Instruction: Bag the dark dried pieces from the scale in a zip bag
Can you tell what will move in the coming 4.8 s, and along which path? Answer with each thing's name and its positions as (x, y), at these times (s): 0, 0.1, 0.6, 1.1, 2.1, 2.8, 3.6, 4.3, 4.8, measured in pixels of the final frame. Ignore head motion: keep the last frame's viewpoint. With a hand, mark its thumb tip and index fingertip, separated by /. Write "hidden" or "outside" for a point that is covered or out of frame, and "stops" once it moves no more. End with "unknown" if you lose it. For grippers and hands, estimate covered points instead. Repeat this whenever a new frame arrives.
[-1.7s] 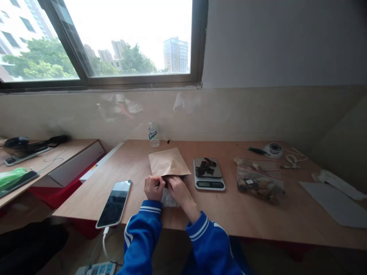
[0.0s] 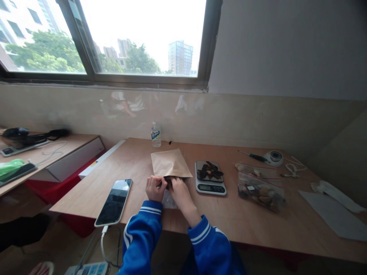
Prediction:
right hand: (170, 183)/(167, 179) (172, 184)/(167, 181) (203, 188)/(199, 183) (211, 179)/(207, 173) (172, 183)/(169, 180) (172, 182)/(165, 180) (218, 178)/(215, 176) (192, 201)/(184, 192) (161, 173)/(157, 173)

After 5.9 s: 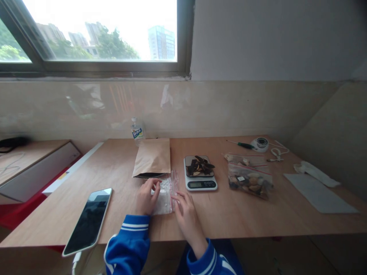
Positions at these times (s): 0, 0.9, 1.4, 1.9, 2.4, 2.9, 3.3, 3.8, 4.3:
clear zip bag: (163, 196) (173, 195) (178, 203) (183, 201) (177, 201) (177, 200) (180, 194) stops
handful of dark dried pieces: (199, 167) (199, 167) (199, 167) (199, 167) (195, 167) (193, 167) (191, 163) (186, 184) (183, 187)
left hand: (160, 185)/(161, 185) (163, 198)/(158, 200) (173, 200)/(170, 203) (180, 193)/(178, 195) (172, 197)/(171, 199) (172, 194)/(170, 198) (175, 188)/(174, 192) (177, 192)/(177, 194) (175, 193)/(176, 195)
right hand: (178, 203)/(171, 198) (192, 197)/(191, 198) (205, 172)/(205, 164) (207, 168)/(205, 168) (194, 168)/(193, 161) (190, 168)/(191, 163) (190, 161)/(188, 163) (180, 185)/(183, 173) (177, 172)/(176, 165)

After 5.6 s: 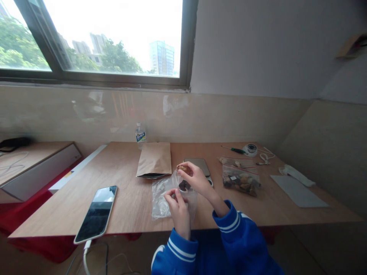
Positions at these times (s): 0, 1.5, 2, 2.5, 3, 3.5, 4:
clear zip bag: (184, 195) (212, 207) (214, 206) (223, 215) (212, 208) (210, 209) (205, 206)
handful of dark dried pieces: (184, 186) (211, 212) (214, 209) (219, 218) (210, 213) (207, 211) (203, 206)
left hand: (177, 188)/(176, 192) (192, 194)/(190, 195) (187, 193)/(185, 196) (204, 198)/(204, 194) (197, 200)/(198, 197) (194, 198)/(195, 197) (189, 198)/(188, 192)
right hand: (180, 170)/(178, 167) (236, 200)/(223, 199) (242, 201)/(233, 198) (241, 203)/(234, 212) (227, 205)/(220, 202) stops

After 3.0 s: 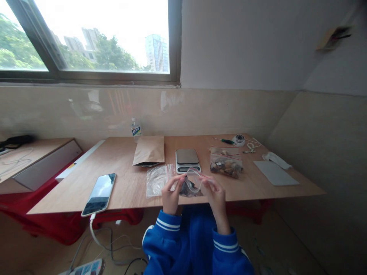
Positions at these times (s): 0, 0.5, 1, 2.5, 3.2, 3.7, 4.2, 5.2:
left hand: (179, 178)/(181, 176) (178, 178)/(180, 178) (175, 179)/(176, 175) (173, 182)/(173, 181) (176, 184)/(175, 184) (176, 184)/(176, 184) (178, 185)/(178, 184) (181, 185)/(180, 184)
right hand: (205, 181)/(200, 180) (206, 179)/(203, 179) (206, 182)/(204, 181) (209, 182)/(208, 180) (204, 183)/(203, 182) (206, 182)/(204, 180) (201, 184)/(199, 182) (196, 183)/(195, 175)

